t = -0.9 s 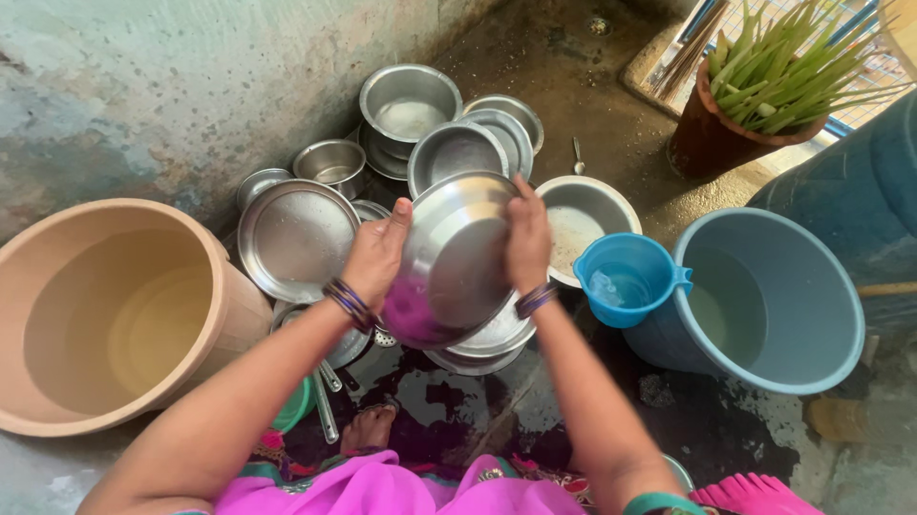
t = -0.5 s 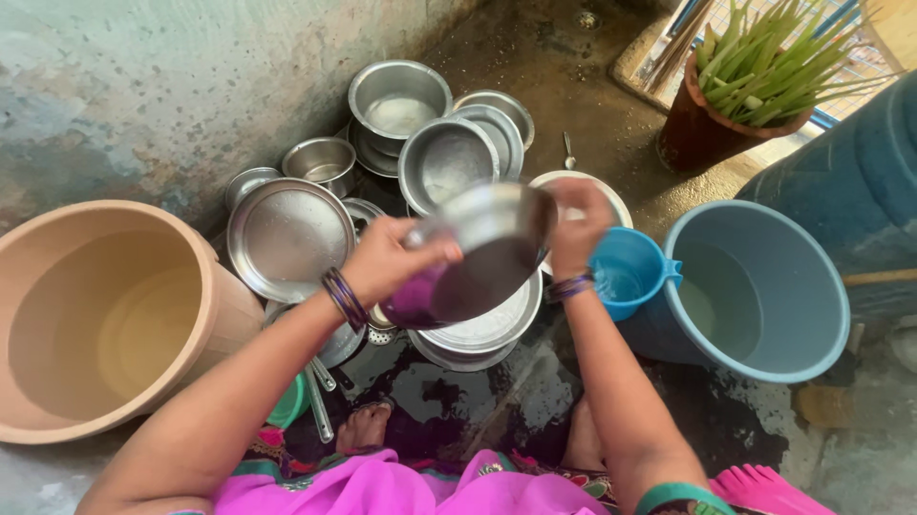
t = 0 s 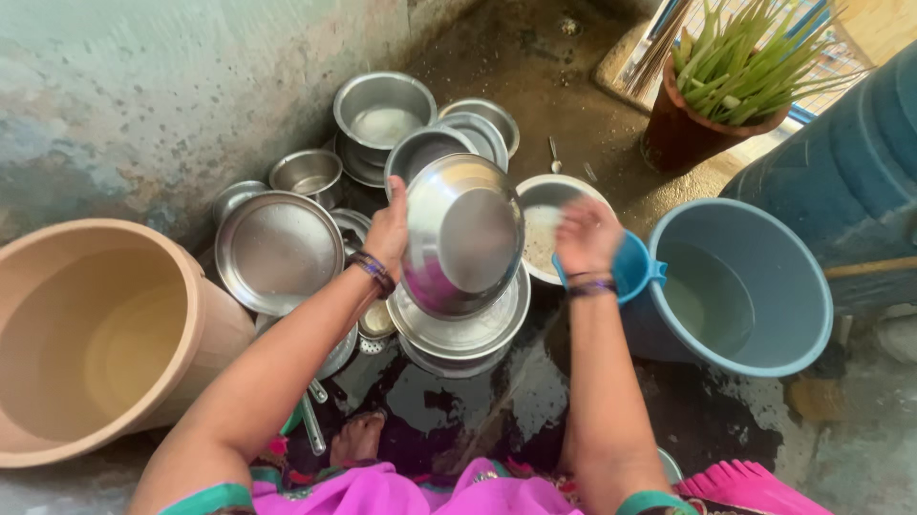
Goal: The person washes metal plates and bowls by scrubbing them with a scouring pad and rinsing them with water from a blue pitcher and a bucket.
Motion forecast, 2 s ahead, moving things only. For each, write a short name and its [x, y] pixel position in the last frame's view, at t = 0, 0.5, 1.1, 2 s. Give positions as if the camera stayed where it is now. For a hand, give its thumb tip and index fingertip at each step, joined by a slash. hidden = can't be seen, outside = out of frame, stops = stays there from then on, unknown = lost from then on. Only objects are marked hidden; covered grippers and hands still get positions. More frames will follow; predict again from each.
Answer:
deep steel plate: [461, 236] [456, 219] [459, 202] [449, 207]
left hand: [390, 177]/[424, 209] [394, 164]/[430, 199] [382, 152]/[404, 200] [403, 212]/[407, 176]
right hand: [580, 197]/[566, 196] [626, 256]/[620, 250] [487, 191]/[515, 162] [625, 251]/[617, 250]

